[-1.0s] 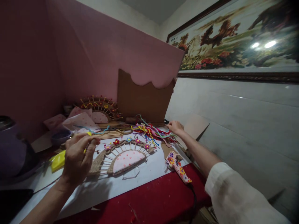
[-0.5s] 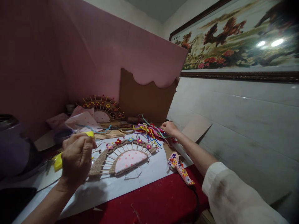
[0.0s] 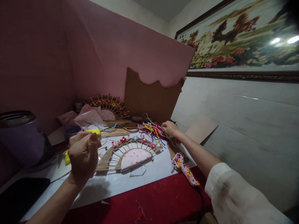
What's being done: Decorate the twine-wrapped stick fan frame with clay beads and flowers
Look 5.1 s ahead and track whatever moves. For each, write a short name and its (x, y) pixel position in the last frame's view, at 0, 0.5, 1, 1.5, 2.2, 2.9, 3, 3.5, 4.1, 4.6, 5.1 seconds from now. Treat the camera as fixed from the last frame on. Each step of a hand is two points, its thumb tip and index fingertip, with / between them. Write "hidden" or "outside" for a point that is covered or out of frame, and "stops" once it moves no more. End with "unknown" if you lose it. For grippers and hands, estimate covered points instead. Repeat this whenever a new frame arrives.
bunch of colorful pipe cleaners: (154, 131) (155, 131) (154, 131) (152, 131) (152, 131) (152, 131) (152, 133) (150, 130) (156, 131) (162, 132) (162, 132)
left hand: (95, 137)/(100, 149) (95, 138)/(101, 143) (95, 138)/(101, 144) (93, 137)/(99, 144) (95, 141)/(98, 155) (93, 136)/(98, 141) (95, 136)/(98, 140) (95, 135)/(97, 141) (93, 136)/(97, 142) (82, 134)/(90, 138) (98, 141)/(101, 143)
right hand: (162, 127)/(162, 128) (162, 123)/(161, 126) (159, 124)/(159, 126) (157, 125)/(157, 126) (155, 125)/(157, 128) (151, 126)/(152, 129) (149, 126)/(150, 129) (145, 122)/(145, 121) unknown

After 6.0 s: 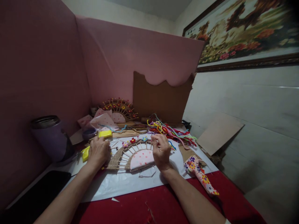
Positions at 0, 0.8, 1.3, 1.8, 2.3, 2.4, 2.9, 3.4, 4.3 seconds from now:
small yellow clay piece: hidden (134, 149) (134, 151) (133, 153) (133, 155) (133, 155) (126, 145) (134, 151) hidden
left hand: (109, 144)/(109, 149) (134, 146)/(135, 149) (136, 149)/(135, 152) (136, 150)/(133, 152) (134, 151)/(132, 153) (135, 153)/(133, 154) (126, 141)/(128, 141) (135, 148)/(134, 153) (139, 158)/(141, 160)
right hand: (154, 138)/(151, 140) (137, 156)/(135, 151) (138, 152)/(136, 153) (137, 153)/(135, 154) (135, 155)/(135, 157) (135, 156)/(135, 158) (142, 145)/(141, 148) (151, 137)/(149, 141) (176, 128)/(172, 128)

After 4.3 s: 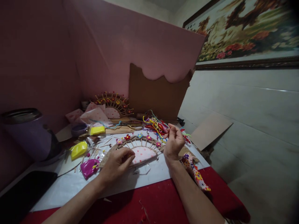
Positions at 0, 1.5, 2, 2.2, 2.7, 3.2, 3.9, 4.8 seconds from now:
left hand: (134, 156)/(135, 158) (134, 159)/(136, 162) (134, 159)/(135, 162) (134, 159)/(136, 162) (134, 159)/(136, 162) (133, 158)/(136, 158) (132, 154)/(131, 157) (128, 147)/(131, 148)
right hand: (173, 126)/(168, 126) (159, 128)/(159, 134) (167, 124)/(165, 131) (162, 126)/(163, 130) (159, 128)/(163, 132) (161, 128)/(163, 131) (156, 131)/(158, 132) (135, 147)/(135, 147)

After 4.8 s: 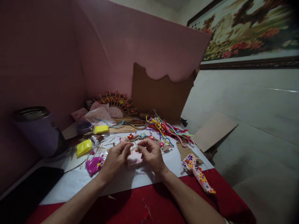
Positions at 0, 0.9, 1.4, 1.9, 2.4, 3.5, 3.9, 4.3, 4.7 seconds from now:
brown clay packet: hidden hidden (93, 133) (122, 120) (123, 134) (128, 143) stops
yellow clay packet: (101, 129) (101, 129) (101, 127) (105, 135) stops
left hand: (132, 145)/(135, 147) (112, 152)/(119, 142) (113, 151)/(118, 139) (110, 135)/(115, 132) (122, 141)/(125, 139) (127, 148)/(131, 143) stops

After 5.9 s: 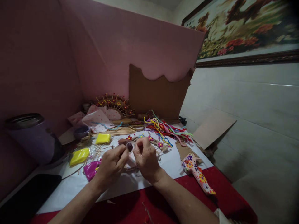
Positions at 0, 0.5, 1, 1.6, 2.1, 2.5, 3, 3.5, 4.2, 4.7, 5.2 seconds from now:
brown clay packet: (127, 146) (123, 145) (126, 146) (125, 147) (124, 148) (124, 148) (123, 147) (123, 147) (122, 148) (118, 144) (116, 145)
left hand: (128, 150)/(124, 161) (128, 152)/(126, 161) (125, 143)/(126, 145) (128, 149)/(126, 145) (127, 150)/(125, 145) (129, 152)/(127, 147) (127, 148)/(125, 145) (127, 148)/(123, 149) (127, 148)/(125, 148) (122, 145)/(121, 145) (121, 144)/(121, 143)
right hand: (138, 147)/(135, 148) (132, 149)/(124, 146) (136, 145)/(131, 140) (131, 148)/(131, 147) (130, 149)/(129, 148) (129, 150)/(133, 152) (131, 146)/(133, 149) (131, 149)/(129, 149) (131, 148)/(133, 152) (144, 134)/(144, 135) (144, 134)/(143, 135)

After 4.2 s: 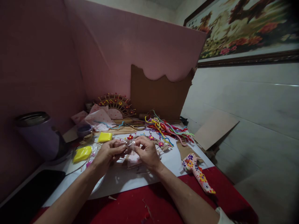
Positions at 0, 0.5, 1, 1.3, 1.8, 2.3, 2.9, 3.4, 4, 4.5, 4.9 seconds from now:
brown clay packet: (123, 146) (119, 143) (118, 143) (116, 143) (115, 142) (116, 141) (114, 140) (112, 139) stops
left hand: (129, 146)/(126, 147) (124, 143)/(122, 143) (123, 142)/(122, 141) (121, 141)/(120, 140) (122, 142)/(121, 139) (122, 141)/(120, 139) (119, 140)/(118, 137) (118, 138)/(116, 137) stops
right hand: (132, 146)/(134, 150) (145, 133)/(145, 134) (145, 133)/(144, 134) (145, 134)/(145, 138) (149, 132)/(151, 131) (152, 130)/(154, 131) (155, 128)/(156, 128) (140, 130)/(142, 131) (136, 136)/(136, 136) stops

